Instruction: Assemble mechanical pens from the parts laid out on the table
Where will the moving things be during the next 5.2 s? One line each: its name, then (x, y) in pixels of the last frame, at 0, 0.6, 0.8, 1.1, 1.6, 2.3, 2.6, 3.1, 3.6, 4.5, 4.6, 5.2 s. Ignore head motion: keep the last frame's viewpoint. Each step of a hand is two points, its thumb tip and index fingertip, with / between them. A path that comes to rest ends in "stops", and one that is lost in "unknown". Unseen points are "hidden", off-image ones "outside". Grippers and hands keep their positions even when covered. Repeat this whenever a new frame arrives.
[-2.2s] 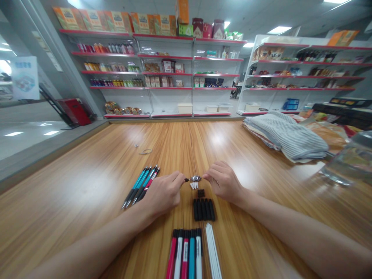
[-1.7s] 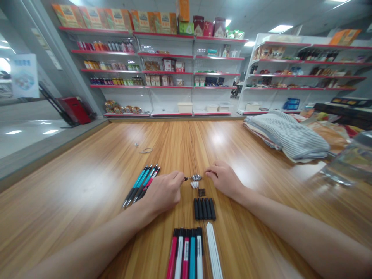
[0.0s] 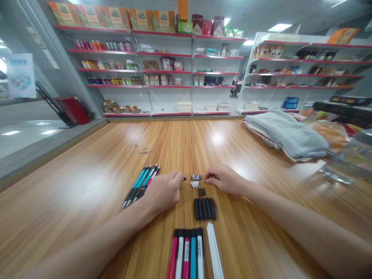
black pen grip section: (184, 179) (185, 179) (185, 180) (185, 180) (186, 181) (188, 182) (188, 182) (189, 182) (189, 181) (189, 182) (188, 182) (193, 180)
silver cone pen tip: (205, 182) (201, 179) (201, 180) (201, 180) (201, 179) stops
left hand: (177, 183)/(179, 184) (178, 184)/(179, 184) (178, 183)/(179, 185) (178, 183)/(179, 185) (180, 183)/(180, 186) (184, 185)/(189, 183) (184, 185)/(189, 183) (184, 185)/(190, 183) (184, 184)/(190, 181) (184, 184)/(188, 183) (183, 183)/(185, 185) (191, 187)/(197, 181)
right hand: (207, 180)/(206, 181) (204, 180)/(200, 173) (204, 179)/(200, 172) (204, 179)/(199, 172) (204, 179)/(200, 172) (204, 179)/(200, 172) (204, 179)/(200, 172) (204, 178)/(199, 172) (203, 178)/(199, 172) (204, 178)/(200, 172) (204, 175)/(200, 171) (198, 183)/(202, 185)

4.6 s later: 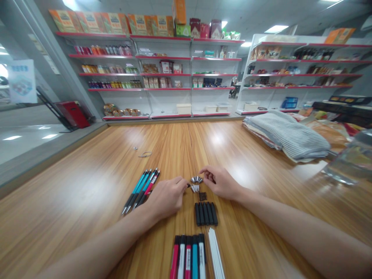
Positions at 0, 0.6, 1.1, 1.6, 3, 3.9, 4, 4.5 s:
black pen grip section: (189, 186) (194, 184) (198, 182) (200, 200) (200, 186) (198, 185) stops
left hand: (183, 188)/(186, 189) (192, 192)/(198, 185) (192, 189)/(195, 185) (190, 204)/(197, 194) (192, 192)/(196, 187) (190, 191)/(195, 185) (190, 191)/(195, 186) (189, 190)/(192, 187)
right hand: (205, 179)/(201, 175) (199, 187)/(203, 189) (201, 186)/(205, 187) (203, 200)/(204, 199) (204, 188)/(205, 188) (206, 186)/(205, 185) (204, 186)/(205, 187) (200, 186)/(199, 186)

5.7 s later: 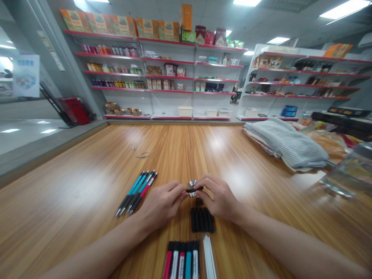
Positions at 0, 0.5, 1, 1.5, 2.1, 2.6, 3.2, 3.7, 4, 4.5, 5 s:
black pen grip section: (194, 190) (194, 189) (203, 182) (204, 187) (231, 218) (216, 224) (215, 221) (215, 219) stops
white ink refill: hidden hidden (188, 193) (188, 190) (189, 205) (191, 210) (192, 213) stops
left hand: (184, 195)/(187, 194) (186, 195)/(179, 200) (184, 195)/(178, 202) (184, 196)/(185, 196) (181, 208)/(181, 213) (182, 213)/(182, 217) (183, 216)/(181, 220) stops
right hand: (200, 192)/(196, 189) (201, 189)/(196, 188) (207, 176)/(207, 178) (209, 187)/(205, 184) (227, 212)/(238, 217) (217, 218)/(225, 225) (215, 217)/(224, 224) (219, 245)/(233, 243) (219, 239)/(231, 242) (218, 238)/(231, 239) (220, 226)/(226, 233)

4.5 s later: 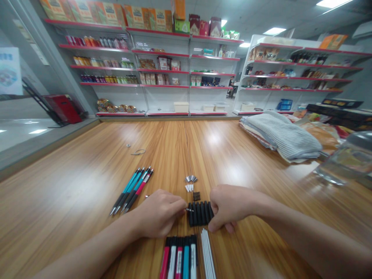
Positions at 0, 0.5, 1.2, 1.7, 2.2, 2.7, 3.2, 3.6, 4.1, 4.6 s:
small dark spring: (189, 209) (189, 209) (189, 209) (189, 209) (189, 209) (189, 209) (186, 201) (190, 195) (194, 188) (197, 182)
white ink refill: (190, 210) (190, 210) (190, 210) (190, 210) (190, 210) (190, 209) (187, 201) (187, 196) (186, 189) (184, 189)
pen barrel with silver clicker: (146, 197) (147, 196) (147, 197) (148, 196) (147, 196) (147, 196) (144, 196) (143, 195) (139, 198) (136, 198)
left hand: (181, 212)/(182, 215) (181, 212)/(181, 215) (181, 212)/(182, 214) (182, 213)/(182, 215) (180, 212)/(183, 214) (181, 212)/(180, 215) (179, 203)/(183, 205) (182, 200)/(184, 200) (183, 195)/(180, 197) (178, 195)/(177, 197)
right hand: (215, 231)/(228, 231) (217, 219)/(224, 225) (219, 215)/(223, 222) (217, 215)/(222, 223) (215, 214)/(220, 223) (214, 212)/(220, 223) (209, 196)/(218, 205) (190, 198)/(192, 196) (191, 190)/(192, 192) (199, 180)/(200, 182)

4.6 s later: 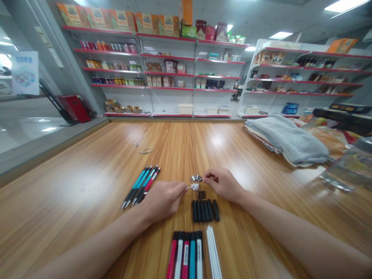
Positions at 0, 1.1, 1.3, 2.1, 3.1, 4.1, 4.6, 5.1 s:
small dark spring: (203, 181) (210, 193) (209, 193) stops
white ink refill: (190, 188) (192, 194) stops
left hand: (185, 192)/(184, 195) (186, 198)/(189, 199) (188, 199)/(190, 199) (189, 200)/(198, 196) stops
right hand: (205, 179)/(206, 181) (212, 193)/(208, 189) (210, 192)/(210, 189) (208, 195)/(210, 192) (214, 193)/(215, 192) (221, 229)/(219, 203) (218, 226)/(216, 205) (216, 227)/(215, 205)

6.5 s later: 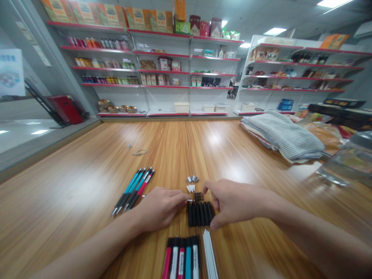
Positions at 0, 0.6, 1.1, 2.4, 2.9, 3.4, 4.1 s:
white ink refill: (189, 200) (189, 200) (191, 199) (190, 191) (194, 180) (191, 193) (239, 261)
left hand: (183, 205)/(191, 201) (183, 203)/(192, 199) (183, 205)/(194, 198) (183, 199)/(188, 197) (180, 191)/(182, 190) (182, 196)/(184, 193) (180, 195)/(184, 192)
right hand: (215, 229)/(207, 202) (210, 196)/(208, 198) (206, 195)/(206, 197) (193, 199)/(193, 196) (206, 173)/(207, 176) (201, 195)/(204, 197) (236, 249)/(233, 244)

